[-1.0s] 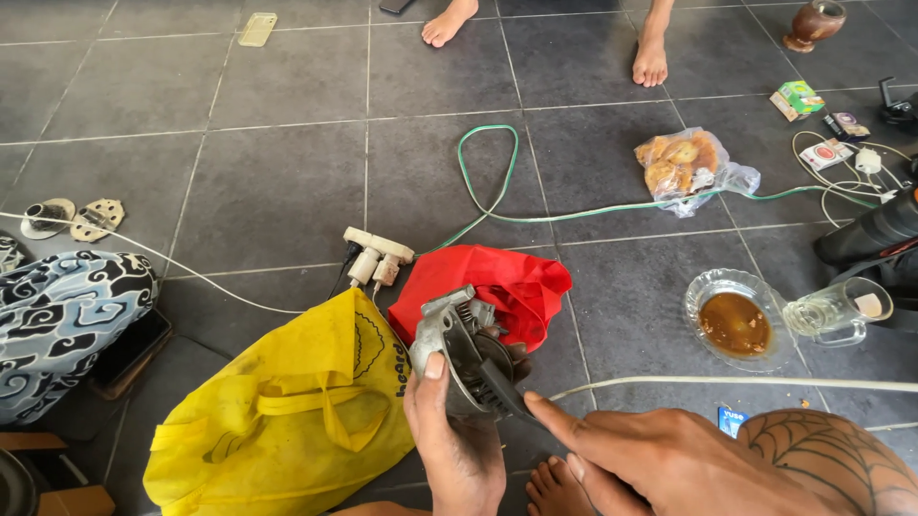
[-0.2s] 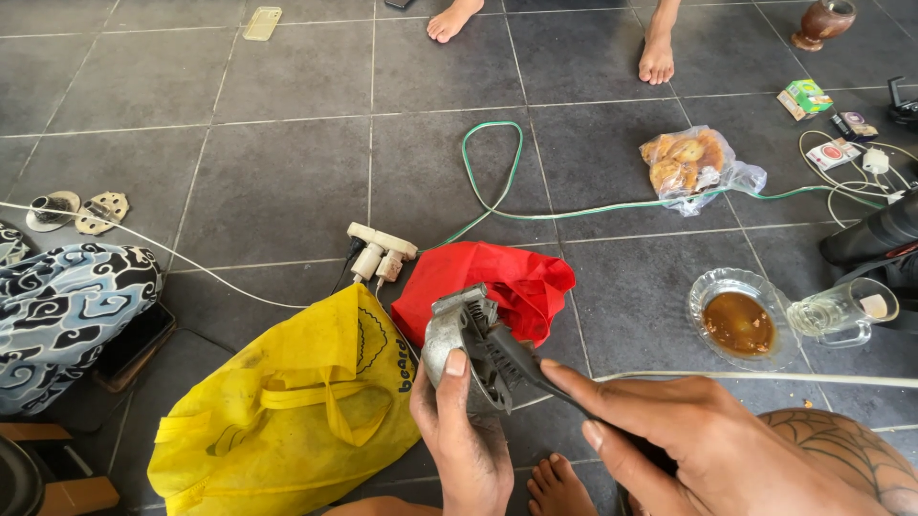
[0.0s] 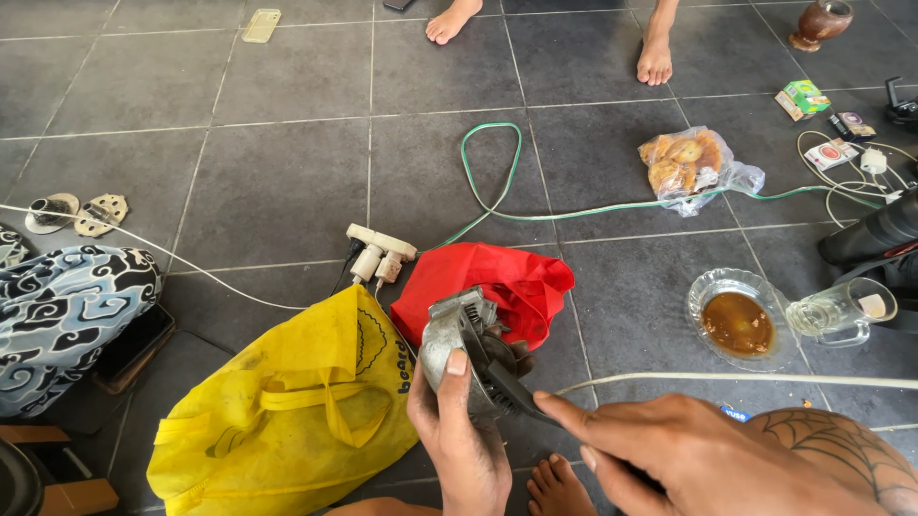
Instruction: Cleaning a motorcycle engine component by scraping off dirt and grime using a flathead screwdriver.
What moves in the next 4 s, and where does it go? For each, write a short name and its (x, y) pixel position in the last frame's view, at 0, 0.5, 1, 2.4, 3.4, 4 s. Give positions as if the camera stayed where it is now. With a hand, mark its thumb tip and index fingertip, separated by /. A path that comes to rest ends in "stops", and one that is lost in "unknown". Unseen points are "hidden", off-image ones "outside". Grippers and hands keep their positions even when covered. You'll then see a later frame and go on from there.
black cleaning brush: (516, 393) (514, 385) (536, 368) (523, 360) (513, 355) (505, 371)
left hand: (462, 354)/(474, 326) (455, 358)/(474, 332) (459, 347)/(454, 311) (465, 357)/(460, 316) (454, 374)/(452, 331) (442, 369)/(451, 321)
right hand: (591, 457)/(535, 397) (587, 457)/(533, 394) (588, 441)/(547, 374) (577, 446)/(532, 367) (566, 461)/(527, 368) (564, 477)/(517, 390)

